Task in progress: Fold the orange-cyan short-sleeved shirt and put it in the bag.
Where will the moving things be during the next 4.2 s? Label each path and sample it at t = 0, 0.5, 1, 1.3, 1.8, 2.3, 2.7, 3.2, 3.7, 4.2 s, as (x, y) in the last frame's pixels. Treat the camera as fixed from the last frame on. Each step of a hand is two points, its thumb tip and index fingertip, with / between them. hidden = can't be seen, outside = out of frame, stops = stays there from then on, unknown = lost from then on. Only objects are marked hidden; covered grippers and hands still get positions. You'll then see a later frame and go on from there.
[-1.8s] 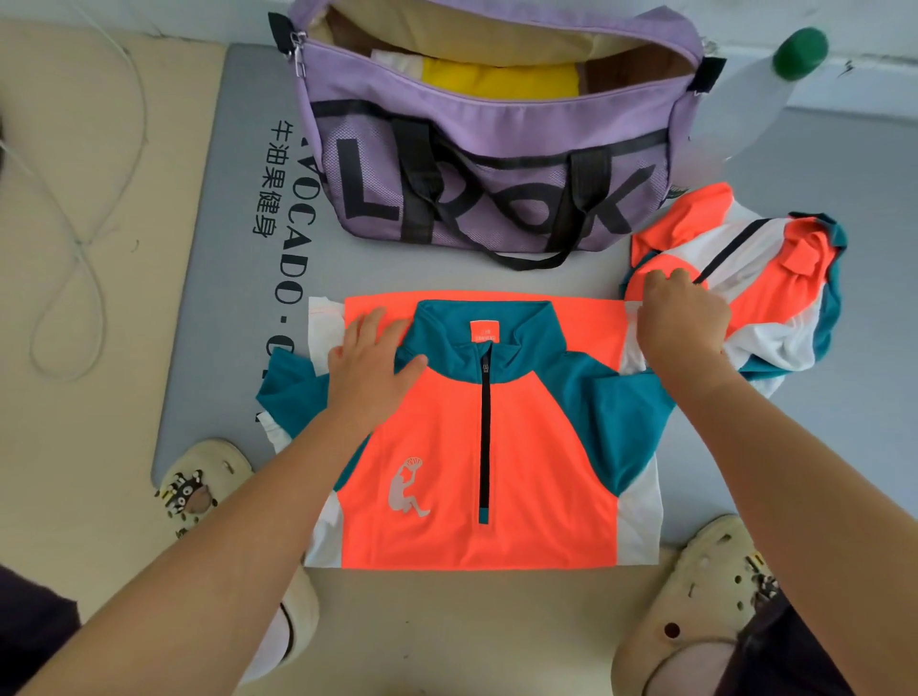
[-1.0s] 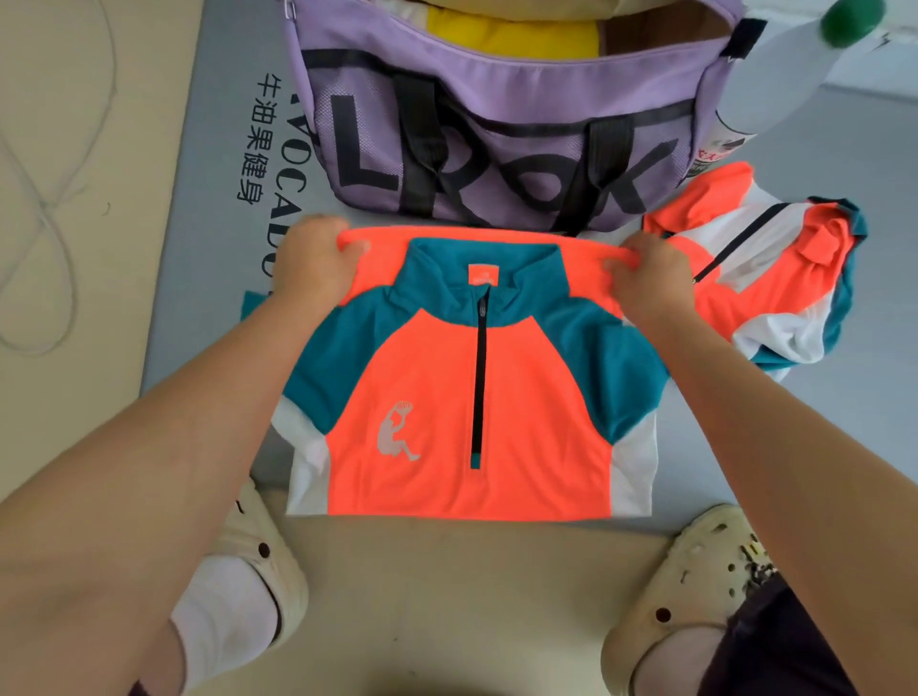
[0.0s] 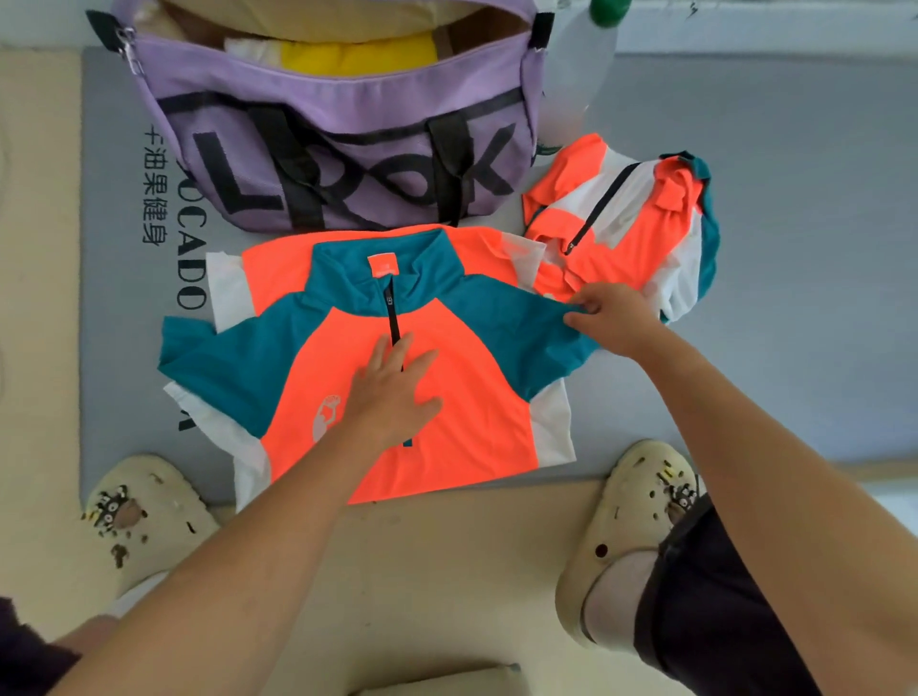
left hand: (438, 396)/(433, 347) (443, 397)/(433, 342) (450, 388)/(435, 349) (455, 352)/(447, 366) (441, 368)/(440, 363) (436, 362)/(444, 354) (437, 389)/(434, 380) (435, 401)/(427, 405) (411, 388)/(407, 394) (226, 354)/(205, 344)
right hand: (569, 317)/(570, 307) (551, 317)/(566, 325) (581, 360)/(616, 352) (533, 342)/(561, 350) (517, 300)/(499, 293) (513, 304)/(510, 294) (515, 404)/(541, 401) (539, 427)/(558, 436) (514, 372)/(528, 377) (389, 378)/(411, 327)

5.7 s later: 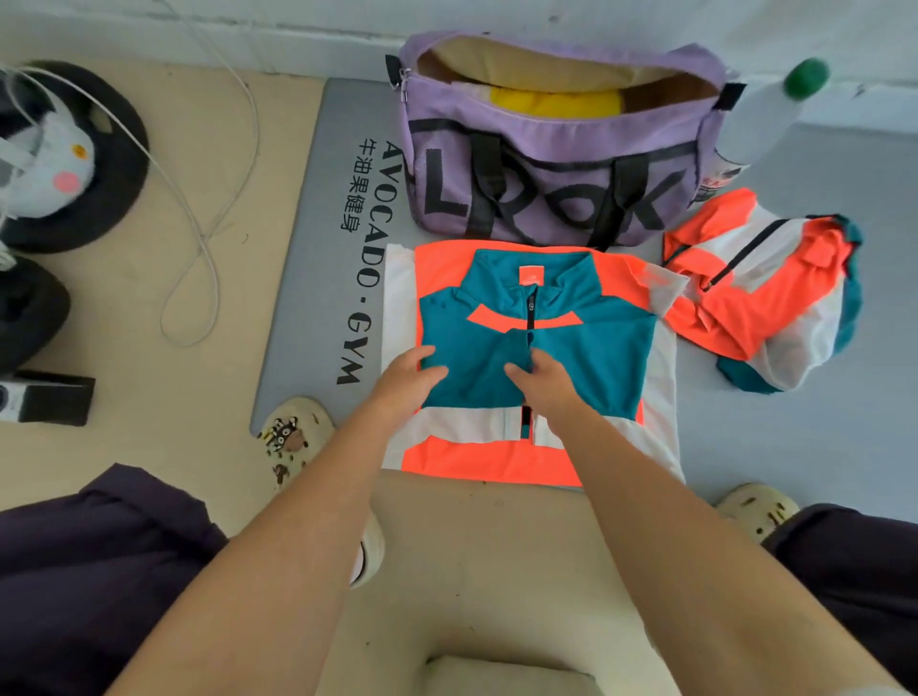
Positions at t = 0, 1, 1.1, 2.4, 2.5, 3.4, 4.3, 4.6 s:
orange-cyan short-sleeved shirt: (528, 363) (522, 360) (522, 360) (532, 362) (528, 358) (498, 355) (442, 359) (449, 358)
left hand: (442, 369)/(433, 349) (421, 317)/(415, 319) (418, 316)/(410, 312) (656, 404)/(636, 425) (658, 403)/(635, 413) (558, 410)/(547, 411) (397, 392)/(383, 404) (396, 393)/(385, 403)
right hand: (508, 368)/(513, 369) (524, 352)/(536, 360) (524, 345)/(535, 355) (642, 428)/(632, 435) (631, 425)/(624, 428) (587, 295)/(590, 297) (392, 304)/(411, 305) (507, 356)/(522, 360)

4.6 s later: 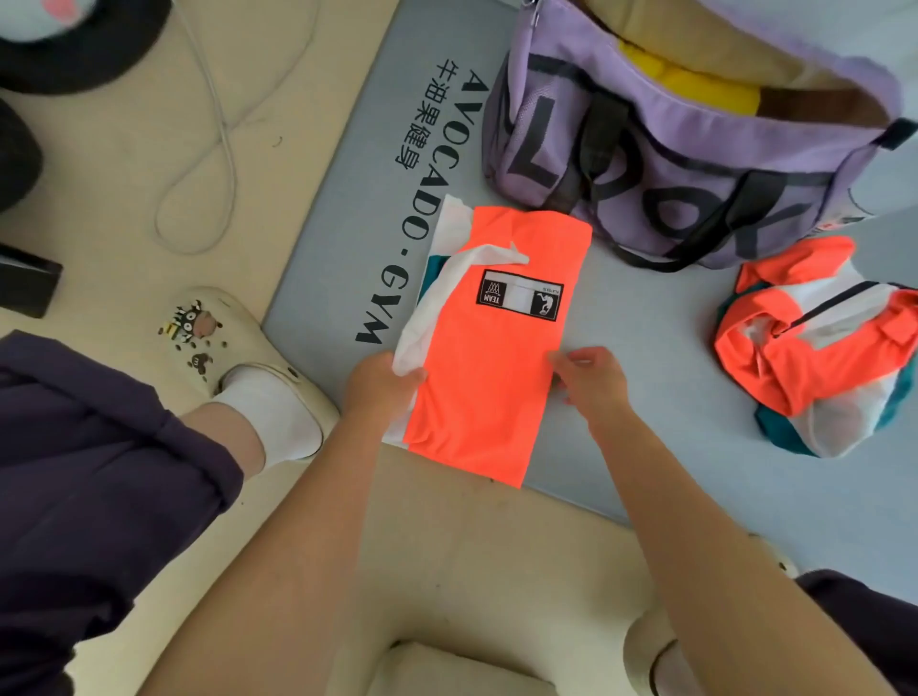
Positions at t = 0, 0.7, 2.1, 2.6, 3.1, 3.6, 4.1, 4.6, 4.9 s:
orange-cyan short-sleeved shirt: (488, 342) (532, 369) (580, 367) (584, 370) (581, 373) (586, 379) (575, 370) (577, 366) (569, 371)
left hand: (420, 366)/(406, 374) (550, 328)/(534, 312) (531, 423)/(543, 342) (530, 404)/(536, 344) (471, 414)/(452, 424) (455, 358)/(435, 363) (541, 331)/(554, 289) (544, 324)/(552, 279) (548, 307)/(533, 263)
right hand: (551, 355)/(564, 362) (586, 416)/(586, 414) (594, 439)/(641, 362) (676, 424)/(702, 388) (665, 465)/(679, 493) (673, 427)/(700, 435) (612, 366)/(630, 324) (605, 316)/(627, 295) (583, 314)/(597, 302)

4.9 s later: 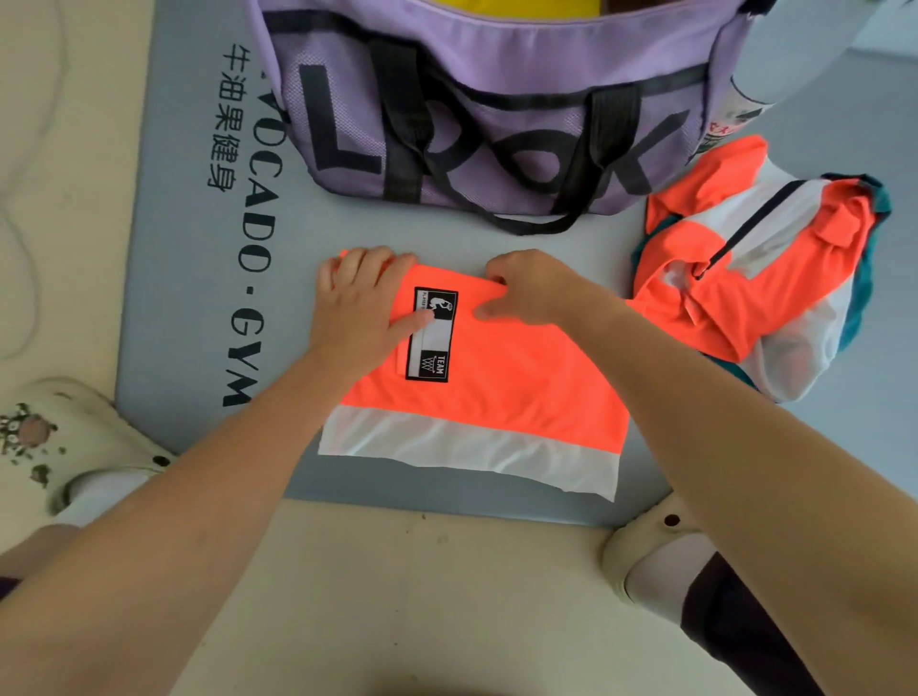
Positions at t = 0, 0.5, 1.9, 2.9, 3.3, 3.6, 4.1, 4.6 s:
orange-cyan short-sleeved shirt: (476, 376) (444, 376) (478, 396) (483, 366) (475, 362) (474, 367) (502, 337) outside
left hand: (430, 310)/(405, 262) (464, 282)/(462, 210) (433, 403)/(439, 394) (391, 352)/(369, 347) (390, 312)/(393, 304) (417, 357)/(408, 364) (427, 306)/(421, 310) outside
right hand: (475, 306)/(492, 287) (497, 356)/(505, 356) (550, 402)/(556, 393) (570, 351)/(570, 341) (569, 290)/(554, 294) (538, 351)/(548, 378) (580, 287)/(572, 325) outside

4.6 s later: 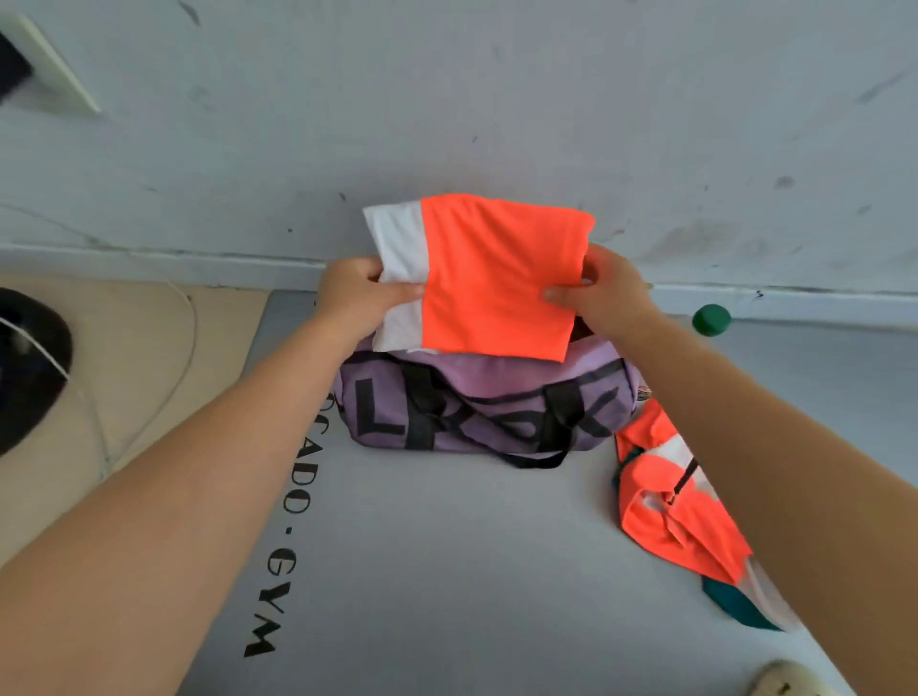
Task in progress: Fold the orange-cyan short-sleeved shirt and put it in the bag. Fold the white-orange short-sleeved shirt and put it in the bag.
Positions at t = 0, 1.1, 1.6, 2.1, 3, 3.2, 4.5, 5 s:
orange-cyan short-sleeved shirt: (478, 278) (473, 314) (473, 329) stops
white-orange short-sleeved shirt: (688, 514) (688, 514) (688, 514) (665, 530) hidden hidden hidden hidden
left hand: (426, 289)/(412, 277) (426, 308)/(397, 266) (551, 498)/(536, 486) (579, 509)/(559, 495) unknown
right hand: (549, 299)/(555, 271) (526, 295)/(562, 257) (682, 429)/(685, 443) (615, 539)/(628, 542) unknown

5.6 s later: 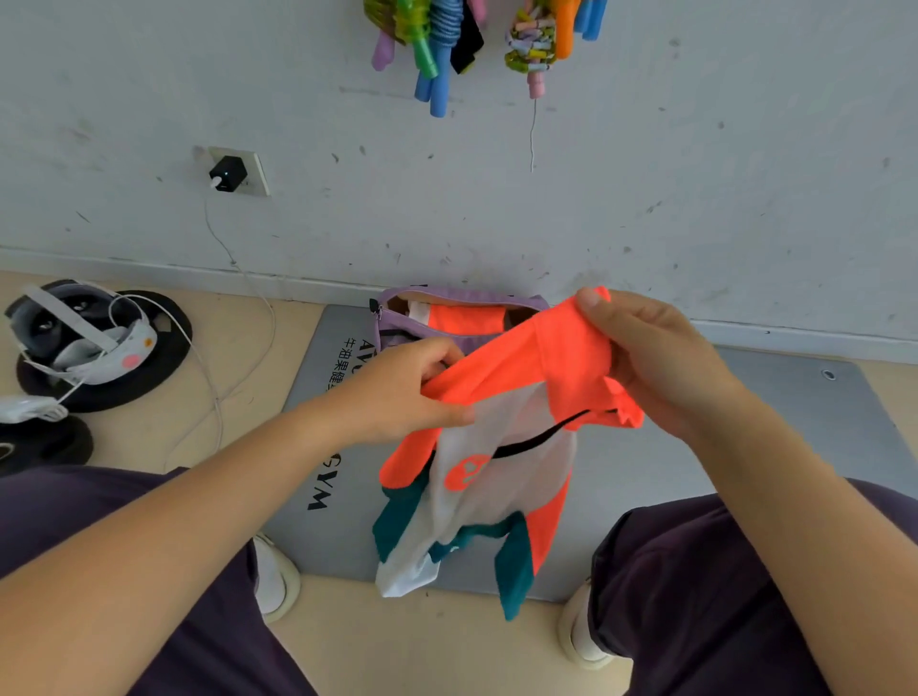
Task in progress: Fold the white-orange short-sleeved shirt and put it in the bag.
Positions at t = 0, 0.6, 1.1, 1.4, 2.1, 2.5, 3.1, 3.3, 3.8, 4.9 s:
white-orange short-sleeved shirt: (495, 438) (484, 432) (451, 447) (481, 433) (504, 461) (495, 440) (502, 480) (502, 453) (463, 386) (441, 390)
left hand: (477, 415)/(465, 389) (446, 350)/(431, 359) (411, 371)/(403, 364) (410, 338)/(399, 346) (481, 464)/(453, 459) (452, 424)/(402, 410) (579, 491)/(581, 430) (548, 411)/(563, 387) (444, 288)/(475, 292) (435, 282)/(442, 279)
right hand: (582, 295)/(556, 323) (603, 304)/(601, 308) (585, 365)/(577, 359) (588, 322)/(590, 329) (560, 323)/(561, 333) (593, 304)/(591, 311) (522, 343)/(520, 352) (556, 301)/(551, 297) (533, 354)/(503, 357) (512, 391)/(506, 381)

